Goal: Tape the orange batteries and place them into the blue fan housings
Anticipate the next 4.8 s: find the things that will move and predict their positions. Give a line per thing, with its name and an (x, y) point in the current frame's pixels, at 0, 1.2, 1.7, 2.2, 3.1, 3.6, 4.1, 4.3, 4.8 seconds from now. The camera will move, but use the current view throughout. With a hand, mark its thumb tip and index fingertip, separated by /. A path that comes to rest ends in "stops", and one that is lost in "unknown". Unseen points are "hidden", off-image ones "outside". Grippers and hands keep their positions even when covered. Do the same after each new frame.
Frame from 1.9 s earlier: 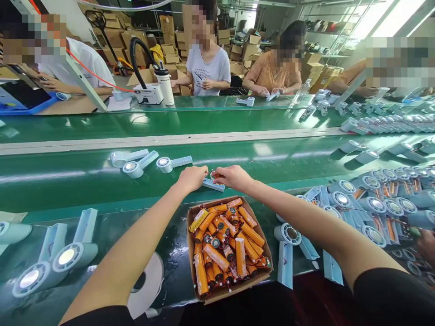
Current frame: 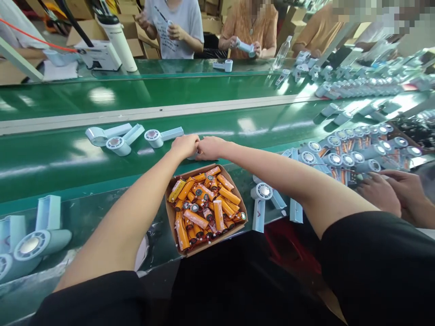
white tape roll: (141, 252) (141, 252) (141, 252) (141, 252) (141, 252) (140, 242) (140, 217) (170, 215) (175, 216)
blue fan housing: (198, 152) (209, 154) (212, 147) (218, 148) (230, 149) stops
orange battery: hidden (214, 154) (216, 146) (226, 147) (240, 148) stops
orange battery: hidden hidden hidden hidden hidden hidden hidden (215, 217) (225, 179)
left hand: (197, 145)/(198, 146) (205, 147)/(205, 149) (207, 141)/(208, 144) (211, 145)/(211, 148) (163, 182)/(162, 178) (144, 265)/(142, 250) (162, 233)/(160, 226) (167, 235)/(173, 228) (171, 233)/(181, 222)
right hand: (196, 158)/(202, 154) (210, 155)/(211, 157) (220, 150)/(219, 153) (227, 142)/(229, 146) (276, 191)/(281, 201) (217, 288)/(201, 249) (217, 246)/(204, 247) (219, 211)/(213, 214) (233, 187)/(234, 181)

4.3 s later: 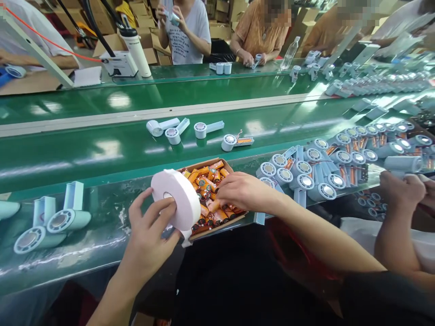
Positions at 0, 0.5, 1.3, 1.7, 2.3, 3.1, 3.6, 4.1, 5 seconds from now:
white tape roll: (175, 199) (180, 200) (194, 201) (199, 201) (198, 198) (173, 214) (249, 260) (132, 218) (132, 218)
blue fan housing: (206, 129) (206, 129) (206, 129) (206, 129) (206, 129) (206, 129) (206, 129) (206, 129) (195, 143)
orange battery: (216, 205) (227, 167) (251, 173) (255, 175) (235, 188) (291, 169) (298, 149) (328, 180) (270, 137)
left hand: (172, 216)/(178, 210) (175, 215)/(185, 206) (183, 217)/(198, 205) (188, 216)/(202, 204) (182, 214)/(200, 204) (185, 227)/(189, 214) (224, 256)/(235, 253) (174, 183)/(175, 175) (191, 148)/(192, 151)
right hand: (220, 199)/(215, 202) (233, 174)/(234, 169) (256, 169)/(247, 163) (252, 183)/(259, 172) (229, 202)/(223, 185) (277, 170)/(283, 161) (300, 162)/(300, 157) (323, 179)/(342, 170) (261, 142)/(262, 131)

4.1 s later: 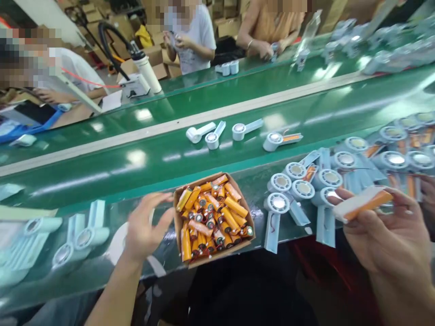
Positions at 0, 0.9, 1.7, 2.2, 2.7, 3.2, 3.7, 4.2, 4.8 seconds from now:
white tape roll: (122, 243) (122, 243) (122, 243) (122, 243) (122, 243) (122, 243) (122, 243) (122, 243) (107, 250)
blue fan housing: (245, 129) (198, 156) (204, 165) (204, 161) (238, 141) (265, 140) stops
blue fan housing: (215, 137) (215, 137) (215, 137) (215, 137) (215, 137) (234, 130) (222, 142) (207, 156) (191, 171)
blue fan housing: (198, 132) (198, 132) (198, 132) (198, 132) (198, 132) (215, 122) (225, 118) (139, 176) (130, 189)
orange battery: (364, 205) (275, 149) (200, 162) hidden hidden hidden (282, 141) stops
left hand: (174, 205)/(175, 195) (195, 161)/(198, 164) (208, 166)/(206, 162) (212, 155)/(210, 151) (205, 133)/(201, 128) (214, 134)/(209, 127) (228, 133)/(224, 123) (145, 179)/(151, 173) (123, 267)/(123, 248)
right hand: (353, 205)/(386, 193) (263, 159)/(264, 143) (208, 165)/(205, 158) (210, 166)/(209, 161) (248, 145)/(246, 145) (238, 135)/(230, 133) (225, 155)/(219, 142) (223, 159)/(218, 155) (186, 207)/(184, 205)

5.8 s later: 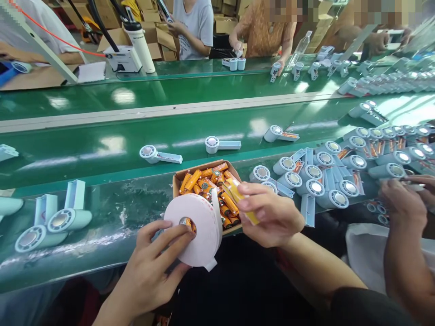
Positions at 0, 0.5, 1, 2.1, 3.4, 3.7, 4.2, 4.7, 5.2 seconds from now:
white tape roll: (192, 229) (201, 229) (197, 225) (125, 228) (125, 228) (125, 228) (125, 228) (124, 232) (134, 216)
blue fan housing: (220, 145) (220, 145) (220, 145) (220, 145) (247, 138) (251, 138) (248, 139) (258, 135) (275, 129)
yellow-orange battery: (243, 201) (233, 200) (230, 210) (243, 219) (276, 132) (260, 133) (265, 133) (272, 133) (284, 134)
left hand: (180, 250)/(192, 237) (188, 249)/(203, 238) (178, 241)/(201, 236) (220, 233)/(224, 213) (240, 145)/(240, 144) (244, 141)/(243, 141) (255, 133)/(251, 130) (132, 232)/(129, 220) (144, 231)/(139, 223)
right hand: (233, 218)/(248, 223) (235, 214)/(248, 210) (230, 222)/(224, 194) (245, 231)/(235, 206) (275, 136)/(272, 124) (259, 138)/(255, 130) (250, 147)/(249, 142) unknown

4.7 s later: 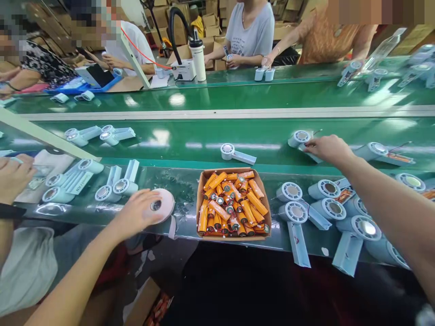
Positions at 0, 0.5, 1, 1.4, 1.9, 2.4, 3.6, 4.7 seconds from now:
white tape roll: (158, 206) (168, 195) (160, 200) (190, 201) (211, 215) (237, 253) hidden (164, 206)
blue fan housing: (309, 148) (367, 145) stops
blue fan housing: (235, 154) (235, 154) (235, 154) (235, 154) (235, 154) (235, 154) (271, 158) (297, 145)
yellow-orange battery: (334, 148) (378, 152) stops
orange battery: hidden hidden hidden (248, 199) (257, 229) (292, 206) (306, 151) (310, 143)
left hand: (162, 208)/(162, 198) (172, 209)/(170, 202) (169, 215)/(164, 196) (187, 222)/(190, 210) (202, 224)/(217, 221) (241, 281)/(242, 260) (261, 159)/(262, 159) (182, 184)/(180, 182)

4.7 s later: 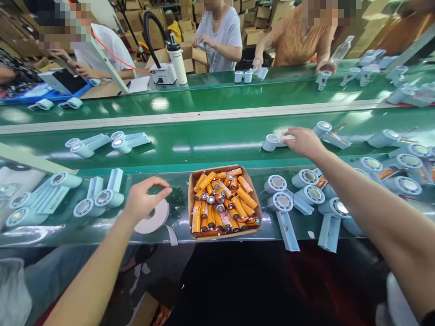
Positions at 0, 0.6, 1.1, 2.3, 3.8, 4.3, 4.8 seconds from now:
white tape roll: (152, 215) (134, 203) (146, 203) (193, 198) (167, 202) (167, 202) (163, 202)
blue fan housing: (128, 142) (128, 142) (128, 142) (128, 142) (214, 145) (228, 154) (230, 152)
orange battery: hidden hidden hidden (230, 188) (285, 160) (237, 146) hidden
left hand: (171, 189)/(169, 187) (143, 219)/(137, 212) (159, 220)/(152, 202) (186, 217)/(206, 206) (204, 153)/(210, 152) (233, 154)/(229, 150) (237, 147)/(233, 145)
right hand: (278, 133)/(282, 137) (174, 268)/(178, 259) unknown

